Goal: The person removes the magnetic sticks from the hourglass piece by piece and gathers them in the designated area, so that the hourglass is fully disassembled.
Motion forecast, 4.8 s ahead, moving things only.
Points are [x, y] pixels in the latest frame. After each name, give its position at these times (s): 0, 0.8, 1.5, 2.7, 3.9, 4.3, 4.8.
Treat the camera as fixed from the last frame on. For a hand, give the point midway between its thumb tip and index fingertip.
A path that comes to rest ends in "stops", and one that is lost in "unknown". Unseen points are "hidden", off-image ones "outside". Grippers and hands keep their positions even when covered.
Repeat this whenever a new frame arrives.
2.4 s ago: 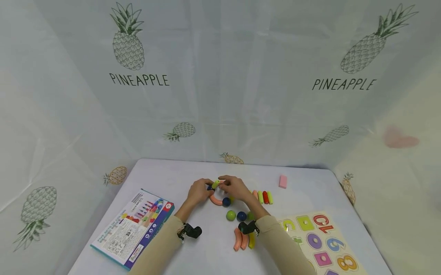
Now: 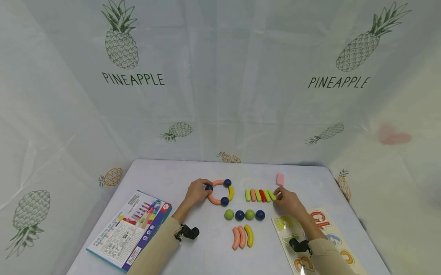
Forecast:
dark blue magnetic ball: [225, 201] [229, 195] [229, 198] [228, 197] [219, 213] [220, 214] [217, 219]
left hand: [213, 191] [215, 193] [226, 203] [224, 203] [220, 198] [220, 199] [211, 188]
right hand: [278, 201] [254, 193] [233, 198] [232, 200] [219, 219] [220, 219] [226, 202]

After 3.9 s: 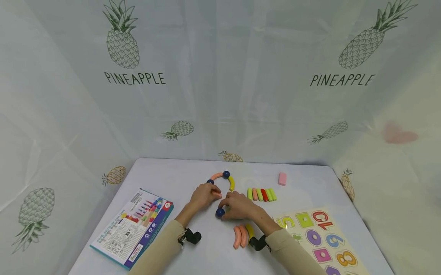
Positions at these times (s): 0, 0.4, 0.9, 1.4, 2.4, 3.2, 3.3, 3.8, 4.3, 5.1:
dark blue magnetic ball: [210, 183] [210, 183] [210, 183] [216, 191] stops
curved pink magnetic stick: [217, 195] [217, 195] [215, 194] [223, 198] [224, 193] [264, 215] [264, 220] [263, 237] [264, 236] [257, 234]
left hand: [221, 197] [222, 198] [213, 187] [219, 193] stops
right hand: [220, 218] [221, 218] [228, 201] [226, 201] [228, 197] [262, 215] [263, 222] [260, 238] stops

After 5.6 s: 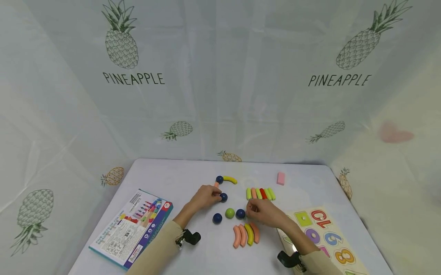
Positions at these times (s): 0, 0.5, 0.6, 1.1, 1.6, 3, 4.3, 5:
dark blue magnetic ball: [223, 197] [225, 198] [226, 198] [230, 196] [210, 210] stops
dark blue magnetic ball: [219, 180] [219, 181] [218, 181] [210, 180] [210, 180] [212, 189] stops
curved pink magnetic stick: [216, 188] [217, 191] [217, 192] [212, 191] [211, 192] [219, 197] [257, 199] [275, 231]
curved yellow magnetic stick: [230, 180] [230, 179] [229, 179] [221, 176] [220, 176] [216, 180] stops
left hand: [222, 198] [220, 196] [220, 197] [217, 195] [213, 196] [215, 192] stops
right hand: [249, 216] [229, 200] [227, 200] [229, 200] [210, 213] [223, 201] [256, 197] [274, 231]

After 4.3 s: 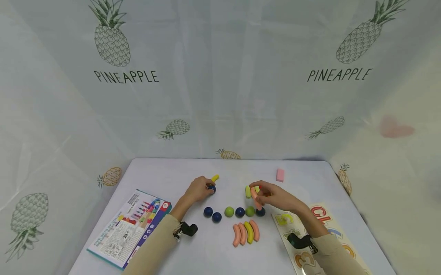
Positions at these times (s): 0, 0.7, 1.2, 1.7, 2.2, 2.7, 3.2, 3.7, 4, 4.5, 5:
dark blue magnetic ball: [212, 189] [212, 189] [212, 189] [212, 190] [213, 190] [215, 190] [215, 190] [211, 193] [213, 197] [216, 203] [217, 205]
curved pink magnetic stick: [256, 199] [274, 230] [270, 231] [263, 228] [261, 229] stops
curved yellow magnetic stick: [215, 179] [215, 179] [215, 178] [218, 180] [221, 183] [227, 190] [225, 191] [240, 183] [246, 185] [274, 223] [268, 230]
left hand: [214, 191] [215, 191] [215, 191] [215, 193] [215, 194] [219, 196] [219, 194] [215, 197] [216, 200] [219, 206] [219, 208]
right hand: [254, 196] [273, 230] [271, 232] [267, 229] [266, 231] [250, 209] [227, 196] [242, 188] [248, 191] [274, 226] [271, 232]

